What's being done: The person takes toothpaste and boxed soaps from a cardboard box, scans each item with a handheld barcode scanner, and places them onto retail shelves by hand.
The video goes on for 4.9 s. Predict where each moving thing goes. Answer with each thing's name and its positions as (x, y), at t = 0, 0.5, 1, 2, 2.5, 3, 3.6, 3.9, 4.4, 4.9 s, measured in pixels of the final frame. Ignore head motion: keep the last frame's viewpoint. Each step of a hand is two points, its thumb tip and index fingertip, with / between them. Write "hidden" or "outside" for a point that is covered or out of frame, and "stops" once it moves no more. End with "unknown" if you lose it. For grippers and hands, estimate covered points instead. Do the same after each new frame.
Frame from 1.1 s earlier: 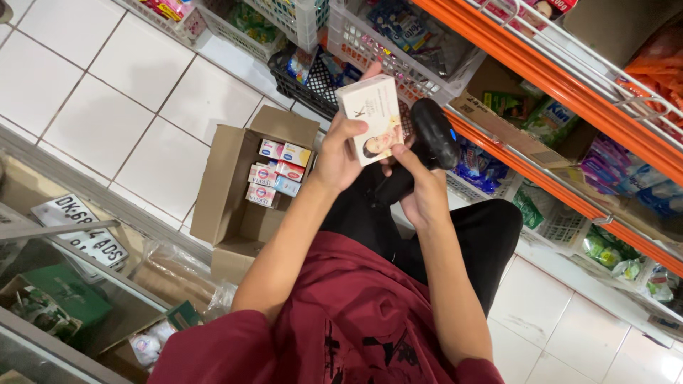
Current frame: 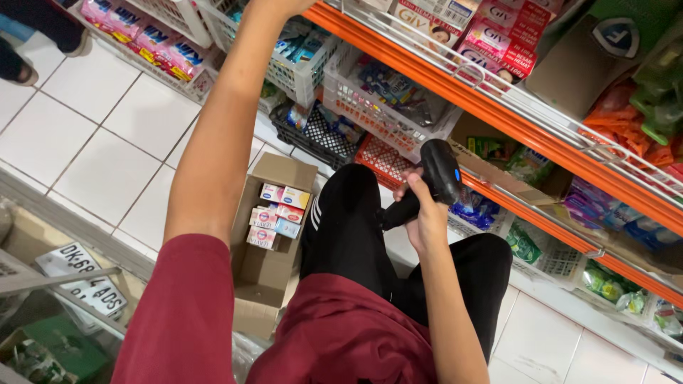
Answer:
black handheld barcode scanner: (433, 181) (426, 177) (407, 181) (315, 200) (314, 194) (308, 180) (275, 174) (269, 175) (260, 181) (270, 182)
open brown cardboard box: (267, 241) (267, 241) (267, 241) (245, 229) (230, 202) (236, 193) stops
pink and white Lervia soap box: (261, 238) (261, 238) (261, 238) (261, 238) (261, 238) (261, 238) (261, 238) (229, 187) stops
right hand: (413, 178)/(417, 172) (404, 177)/(409, 173) (386, 182)/(391, 179) (297, 208)/(300, 205) (296, 204)/(299, 200) (290, 189)/(294, 186) (262, 184)/(266, 189) (256, 185)/(262, 189) (249, 192)/(255, 200) (255, 190)/(261, 195)

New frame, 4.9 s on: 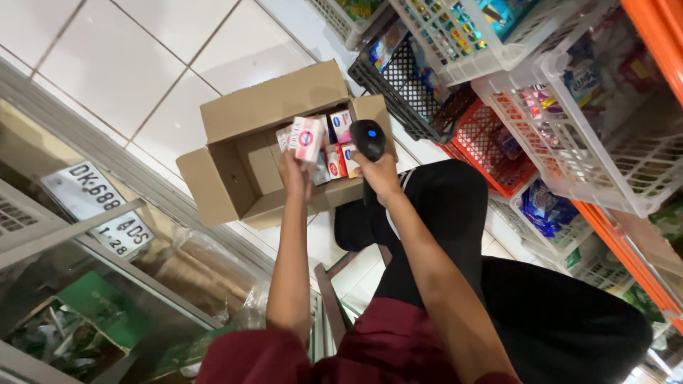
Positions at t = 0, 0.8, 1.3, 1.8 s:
black handheld barcode scanner: (368, 145) (543, 160) (579, 193) outside
pink and white Lervia soap box: (306, 140) (504, 132) (614, 136) outside
left hand: (291, 149)/(296, 143) (442, 99)/(487, 71) (543, 103)/(583, 67) (660, 130)/(645, 74)
right hand: (351, 154)/(354, 159) (516, 166)/(519, 155) (556, 205)/(554, 200) (674, 169)/(671, 149)

